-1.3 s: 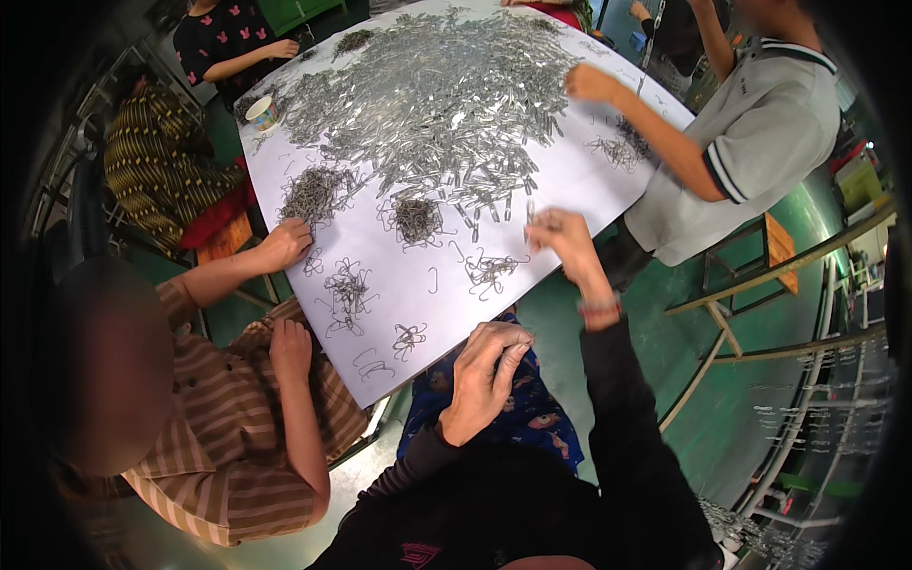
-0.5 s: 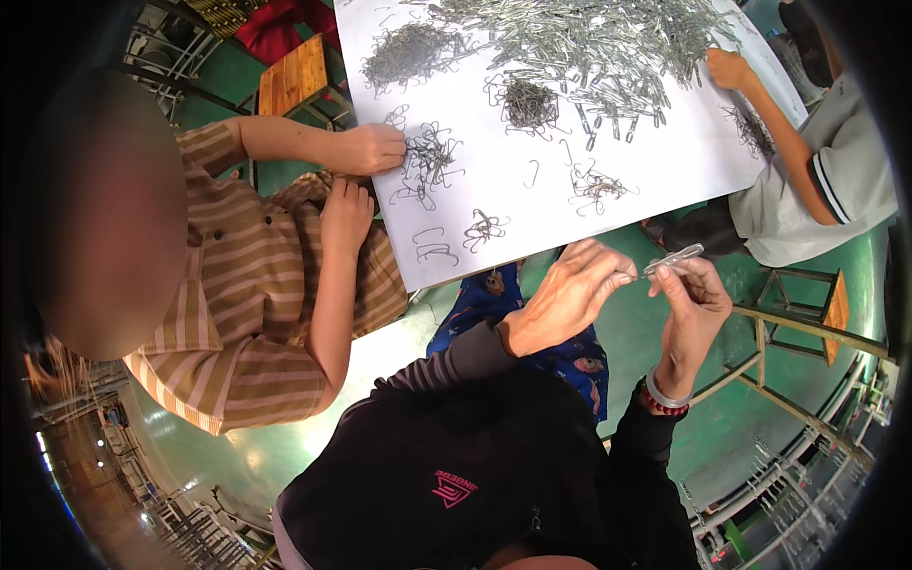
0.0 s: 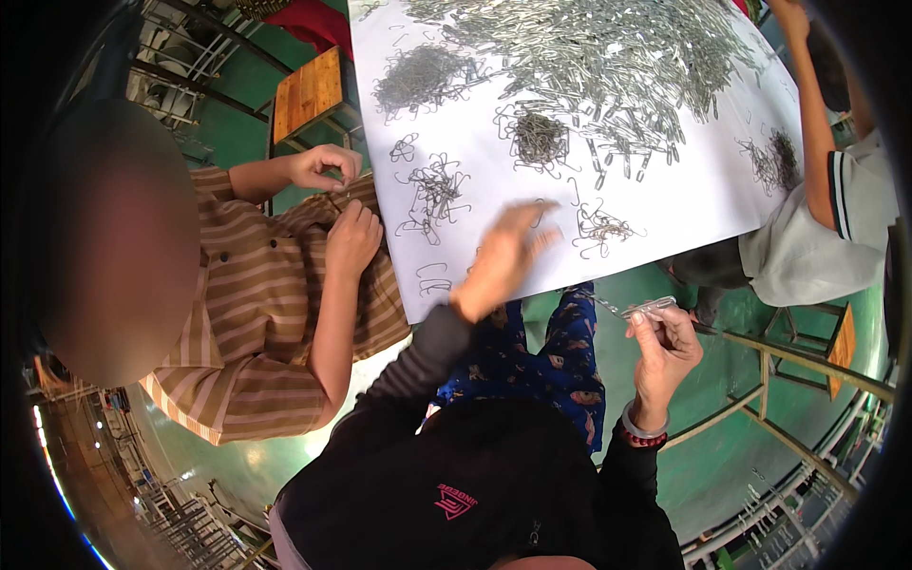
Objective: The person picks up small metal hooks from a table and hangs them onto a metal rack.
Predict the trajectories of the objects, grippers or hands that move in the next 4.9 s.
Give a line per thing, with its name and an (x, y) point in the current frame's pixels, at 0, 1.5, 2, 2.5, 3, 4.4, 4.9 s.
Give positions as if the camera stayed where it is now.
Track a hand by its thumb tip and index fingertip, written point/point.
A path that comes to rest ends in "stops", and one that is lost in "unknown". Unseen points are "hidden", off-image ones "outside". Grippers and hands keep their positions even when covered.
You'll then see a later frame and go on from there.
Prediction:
chain of metal hooks and flat clips: (638, 308) (605, 307) (614, 314) (617, 327) (641, 351) (624, 313) (627, 300)
left hand: (556, 232)/(552, 213) (604, 301)/(606, 291) (598, 311)/(599, 306) (605, 322)/(605, 319) (624, 355)/(627, 345) (503, 162)/(501, 155) (488, 139)/(488, 141)
right hand: (634, 315)/(649, 309) (598, 316)/(610, 299) (649, 176)/(656, 173) (663, 211)/(681, 178) (651, 260)/(656, 240) (617, 326)/(635, 310) (626, 309)/(643, 290)

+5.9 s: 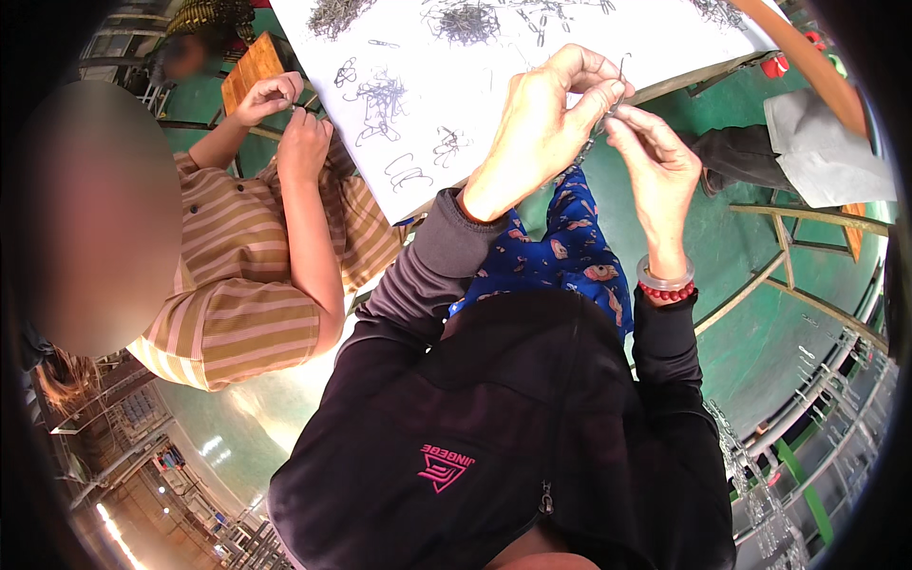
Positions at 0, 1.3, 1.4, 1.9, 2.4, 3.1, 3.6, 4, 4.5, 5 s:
chain of metal hooks and flat clips: (607, 117) (631, 123) (633, 135) (609, 140) (624, 98) (572, 103) (577, 104) (607, 114) (750, 114) hidden
left hand: (618, 89)/(612, 78) (619, 127)/(618, 120) (616, 141)/(615, 131) (604, 159)/(600, 147) (594, 146)/(588, 132) (495, 40)/(492, 38) (466, 23)/(467, 21) (589, 95)/(578, 78) (753, 131)/(751, 102) (668, 121)/(672, 119)
right hand: (614, 125)/(621, 103) (595, 34)/(591, 28) (591, 33)/(588, 32) (610, 74)/(610, 68) (622, 104)/(626, 90) (573, 117)/(580, 104) (587, 117)/(594, 98) (591, 111)/(596, 96) (726, 120)/(729, 102) unknown

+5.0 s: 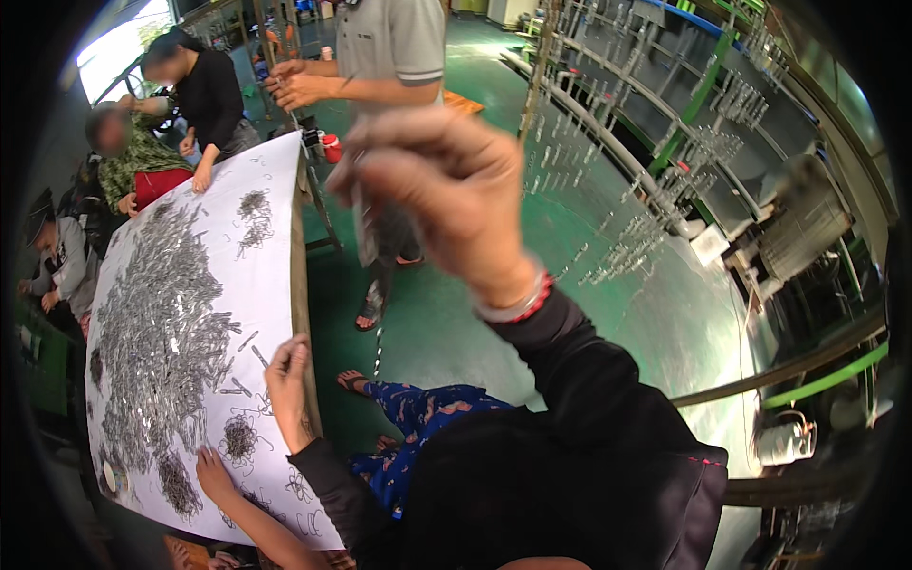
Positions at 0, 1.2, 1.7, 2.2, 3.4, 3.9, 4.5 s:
chain of metal hooks and flat clips: (373, 271) (739, 117) hidden hidden hidden hidden hidden
left hand: (305, 343)/(307, 335) (319, 379)/(320, 367) (324, 375)/(325, 364) (333, 376)/(333, 365) (261, 404)/(263, 400) (264, 386)/(258, 387) (214, 414)/(217, 417)
right hand: (373, 154)/(362, 126) (797, 26)/(786, 23) unknown

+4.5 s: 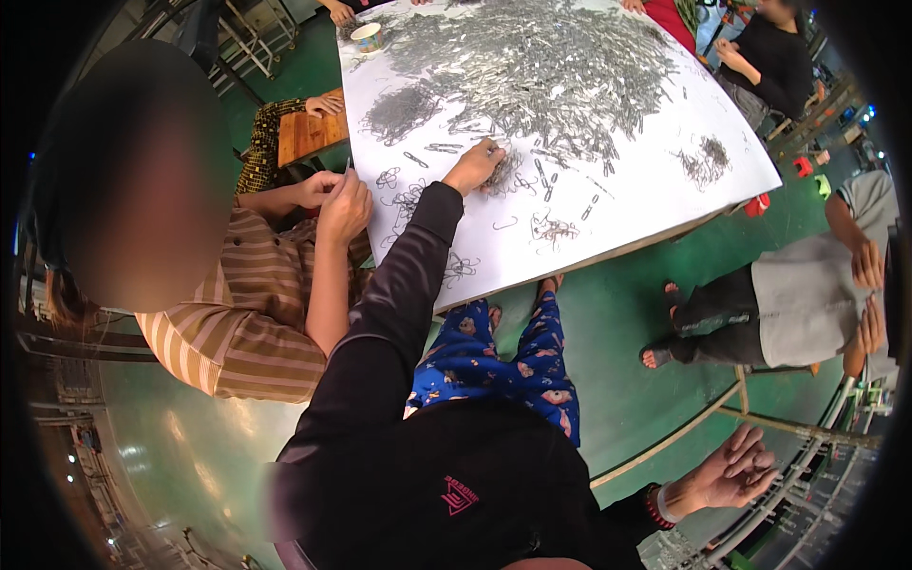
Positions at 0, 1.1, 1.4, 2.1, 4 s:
left hand: (504, 151)/(498, 152) (513, 196)/(511, 192) (509, 185)/(509, 181) (501, 259)/(503, 255) (576, 266)/(574, 259)
right hand: (779, 468)/(753, 470) (783, 443)/(752, 460) (781, 458)/(756, 468) (776, 431)/(753, 444) (587, 271)/(589, 258)

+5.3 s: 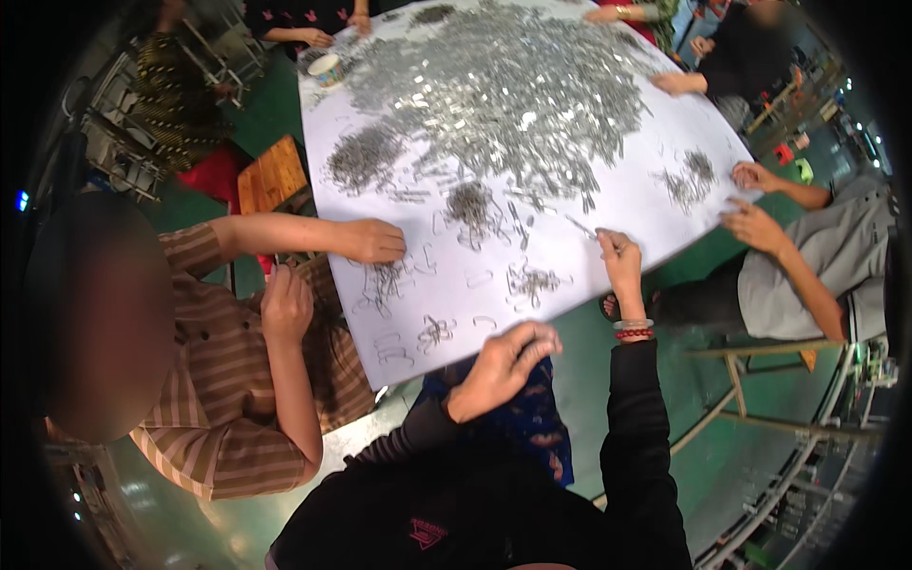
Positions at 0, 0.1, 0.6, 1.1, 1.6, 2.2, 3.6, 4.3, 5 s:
chain of metal hooks and flat clips: (557, 346) (552, 371) (559, 359) (604, 362) (615, 378) (630, 382) (593, 387) (581, 397) (563, 379)
left hand: (551, 365)/(552, 363) (546, 371)/(547, 368) (550, 366)/(554, 359) (576, 390)/(577, 379) (584, 390)/(583, 380) (572, 380)/(572, 349) (579, 366)/(579, 359) (570, 393)/(572, 390) (555, 382)/(555, 377)
right hand: (602, 254)/(601, 251) (591, 256)/(590, 251) (582, 339)/(590, 324) (603, 369)/(612, 360) (609, 383)/(619, 379) (624, 388)/(633, 382) (589, 394)/(595, 387) (591, 319)/(583, 319) (572, 331)/(575, 317)

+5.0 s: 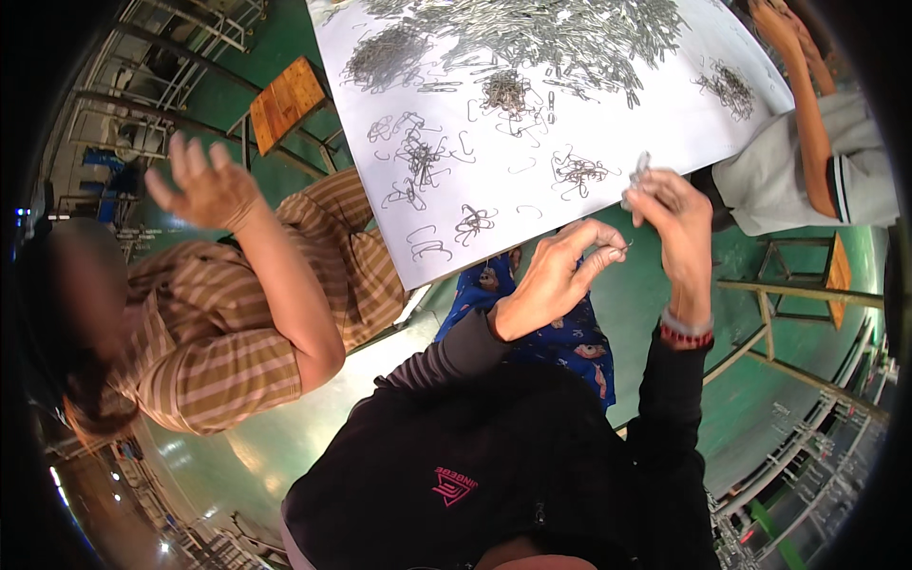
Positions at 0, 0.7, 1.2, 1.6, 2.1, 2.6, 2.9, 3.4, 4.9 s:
chain of metal hooks and flat clips: (626, 248) (631, 235) (630, 234) (598, 230) (593, 233) (594, 265) (595, 260) (633, 228) (624, 240)
left hand: (617, 251)/(616, 245) (586, 205)/(582, 176) (518, 117)/(515, 114) (557, 155)/(558, 156) (589, 222)/(592, 220) (588, 266)/(590, 259) (586, 262)/(588, 255) (613, 255)/(609, 244) (580, 180)/(579, 178)
right hand: (631, 194)/(633, 180) (624, 248)/(634, 236) (622, 244)/(631, 234) (592, 245)/(597, 235) (587, 254)/(595, 241) (547, 111)/(562, 113) (588, 112)/(590, 100) (634, 229)/(640, 206) (614, 257)/(625, 244)

